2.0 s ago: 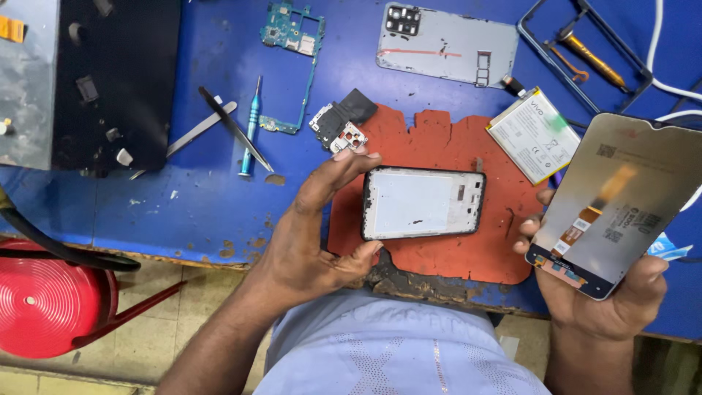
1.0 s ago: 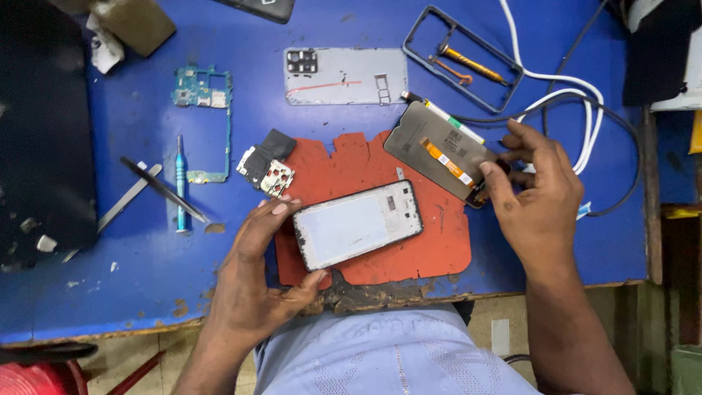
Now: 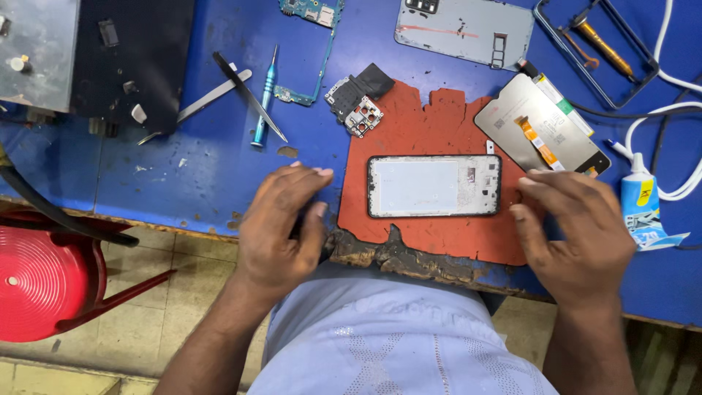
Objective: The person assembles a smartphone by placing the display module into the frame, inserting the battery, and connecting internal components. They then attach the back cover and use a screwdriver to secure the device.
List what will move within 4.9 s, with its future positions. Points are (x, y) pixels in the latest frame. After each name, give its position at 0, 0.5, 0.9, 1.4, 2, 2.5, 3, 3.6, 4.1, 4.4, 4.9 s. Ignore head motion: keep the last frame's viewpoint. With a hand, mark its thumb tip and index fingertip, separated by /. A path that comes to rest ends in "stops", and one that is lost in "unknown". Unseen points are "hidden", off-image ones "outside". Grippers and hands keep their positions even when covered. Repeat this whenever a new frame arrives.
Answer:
smartphone chassis with silver inner plate: (434, 185) (434, 185) (434, 185) (434, 185) (434, 185) (434, 185) (434, 185) (434, 185) (420, 197) stops
small white cleaning cloth: hidden outside outside outside (364, 260) (381, 256) (403, 242) (428, 226) (387, 220) stops
left hand: (318, 201)/(324, 174) (285, 227)/(297, 214) outside outside (360, 234)/(357, 246) (386, 258)/(380, 253) outside (362, 237)/(360, 230) (372, 242)/(359, 166) stops
right hand: (515, 200)/(528, 183) (504, 209)/(505, 201) (513, 211)/(511, 200) (521, 222)/(518, 210) (376, 268)/(383, 235) (416, 270)/(410, 254) outside (423, 219)/(427, 206) (395, 225)/(386, 203) stops

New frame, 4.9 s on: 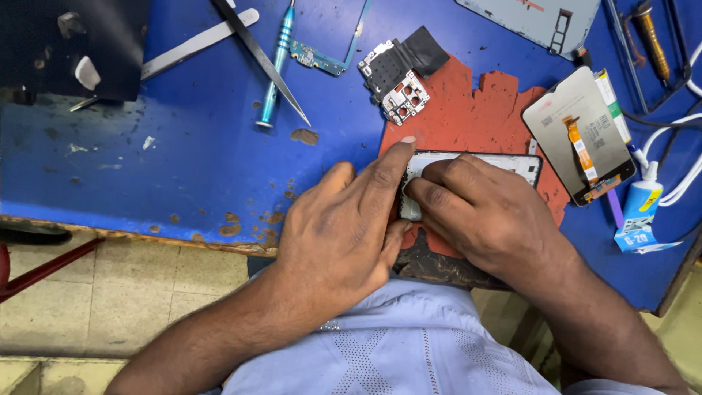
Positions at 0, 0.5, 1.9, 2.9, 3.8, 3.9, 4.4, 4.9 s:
smartphone chassis with silver inner plate: (469, 184) (473, 188) (521, 210) (516, 201) (538, 235) (557, 236) (537, 208) (561, 219)
display module with orange flex cable: (577, 136) (577, 136) (577, 136) (577, 136) (577, 136) (577, 136) (598, 143) outside
small white cleaning cloth: (410, 203) (411, 205) (695, 166) outside stops
left hand: (397, 226)/(405, 140) (397, 228)/(407, 142) (417, 245)/(458, 155) (420, 188)/(421, 179) (489, 298)/(453, 189) (487, 287)/(447, 176) (454, 253)/(400, 133) (456, 265)/(418, 132)
right hand: (419, 215)/(413, 181) (417, 216)/(408, 180) (660, 176)/outside (473, 233)/(544, 159) (462, 277)/(536, 170) (484, 297)/(576, 168) (573, 189)/(662, 129) (681, 194)/(687, 148)

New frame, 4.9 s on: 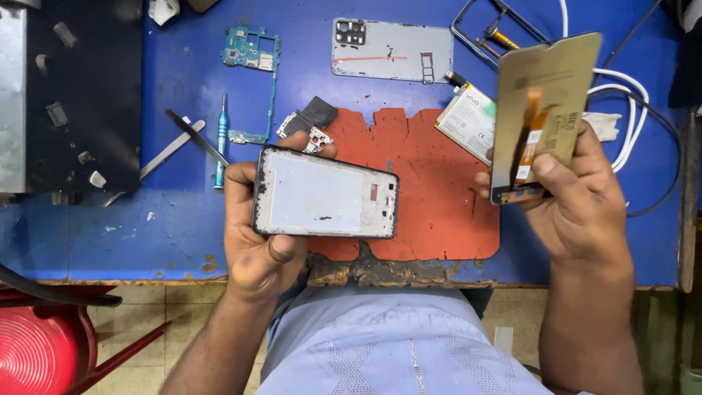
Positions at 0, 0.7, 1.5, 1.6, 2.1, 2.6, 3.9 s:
smartphone chassis with silver inner plate: (326, 194) (320, 201) (323, 231) (314, 220) (370, 193) (432, 173) (402, 170)
display module with orange flex cable: (543, 118) (459, 161) (449, 167) stops
small grey film strip: (389, 166) (389, 166) (440, 214) (497, 178) (523, 146) stops
left hand: (286, 242)/(268, 172) (269, 237)/(269, 156) (270, 270)/(266, 179) (264, 255)/(256, 166) (373, 210)/(331, 148) (424, 245)/(412, 227) (384, 209)/(369, 199)
right hand: (546, 157)/(541, 121) (485, 177)/(473, 138) (451, 186)/(445, 192) (499, 154)/(493, 155) (393, 272)/(404, 160) (453, 252)/(419, 163) (403, 254)/(435, 153)

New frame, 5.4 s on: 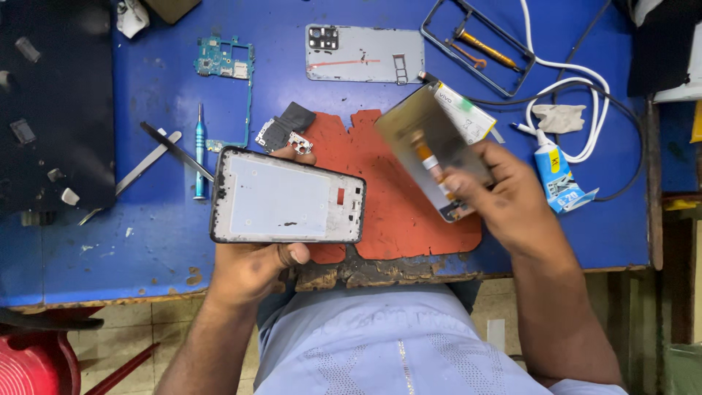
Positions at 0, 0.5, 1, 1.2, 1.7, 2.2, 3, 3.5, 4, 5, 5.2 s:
smartphone chassis with silver inner plate: (288, 199) (299, 200) (293, 193) (287, 190) (322, 196) (333, 198) (329, 202) (319, 208) (326, 208) (363, 214) (419, 233)
display module with orange flex cable: (434, 153) (523, 90) (405, 169) (404, 179) (360, 195) (320, 204) (315, 209) (306, 214) (318, 209) (376, 217) (438, 244)
left hand: (306, 251)/(288, 154) (310, 259)/(296, 152) (307, 253)/(289, 145) (301, 251)/(282, 143) (343, 250)/(324, 178) (343, 259)/(334, 171) (342, 260)/(332, 169) (328, 233)/(318, 162) (318, 210)/(318, 165) (341, 234)/(298, 166) (386, 245)/(393, 217)
right hand: (448, 178)/(444, 161) (558, 141)/(495, 115) (419, 243)/(427, 178) (418, 247)/(425, 187) (382, 258)/(382, 200) (361, 263)/(350, 206) (350, 271)/(339, 213) (350, 250)/(327, 216) (405, 213)/(394, 182) (425, 237)/(432, 219) (420, 243)/(422, 222)

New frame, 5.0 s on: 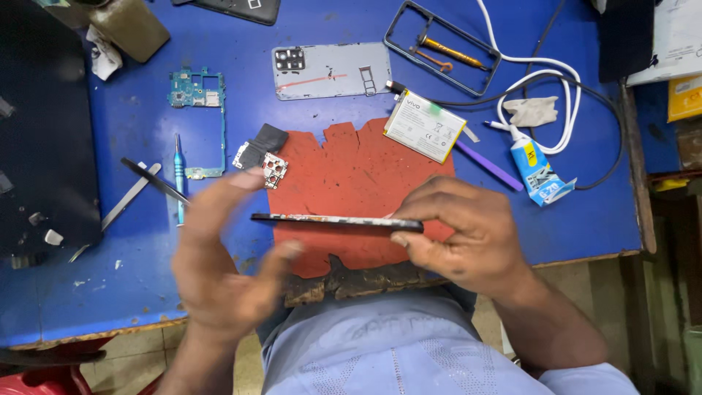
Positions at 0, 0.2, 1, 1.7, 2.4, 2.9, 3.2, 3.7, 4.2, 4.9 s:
smartphone chassis with silver inner plate: (337, 221) (388, 235) (380, 213) (371, 211) (370, 211) (381, 218) (379, 222) (371, 221) (374, 215) (352, 222)
display module with orange flex cable: (337, 224) (393, 239) (380, 216) (371, 214) (370, 215) (382, 223) hidden hidden hidden hidden
left hand: (310, 243)/(259, 182) (358, 249)/(359, 222) (361, 196)/(362, 180) (353, 183)/(357, 171) (347, 206)/(349, 189) (373, 228)/(366, 208) (375, 248)/(374, 230) (374, 251)/(375, 242) (299, 210)/(306, 182) (281, 174)/(373, 162)
right hand: (400, 238)/(404, 220) (392, 245)/(390, 224) (399, 192)/(397, 174) (395, 180)/(390, 164) (401, 205)/(402, 185) (402, 231)/(407, 197) (410, 259)/(412, 217) (402, 238)/(401, 228) (403, 270)/(392, 281) (383, 281)/(378, 284)

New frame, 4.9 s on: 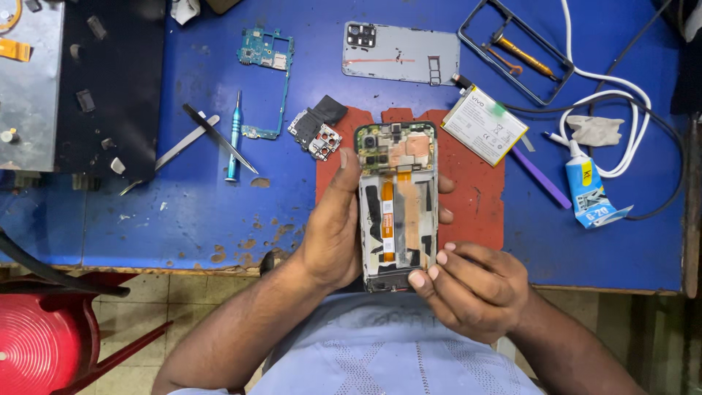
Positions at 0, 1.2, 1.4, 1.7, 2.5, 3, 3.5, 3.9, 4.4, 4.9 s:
smartphone chassis with silver inner plate: (398, 206) (401, 143) (404, 145) (429, 146) (415, 176) (410, 192) (404, 200) (392, 204) stops
display module with orange flex cable: hidden hidden hidden (425, 149) (415, 176) (410, 198) hidden hidden hidden hidden
left hand: (339, 148)/(428, 150) (352, 144)/(376, 116) (360, 127)/(377, 112) (378, 150)/(351, 122) (372, 165)/(364, 158) (372, 186)/(362, 157) (367, 229)/(368, 185) (364, 232)/(361, 169) (366, 234)/(363, 175) (366, 235)/(364, 191)
right hand: (417, 270)/(414, 272) (433, 235)/(451, 174) (439, 202)/(455, 174) (472, 191)/(484, 178) (463, 213)/(468, 178) (456, 219)/(457, 201) (446, 222)/(446, 211) (435, 232)/(426, 220) (401, 233)/(383, 211) (401, 245)/(384, 218)

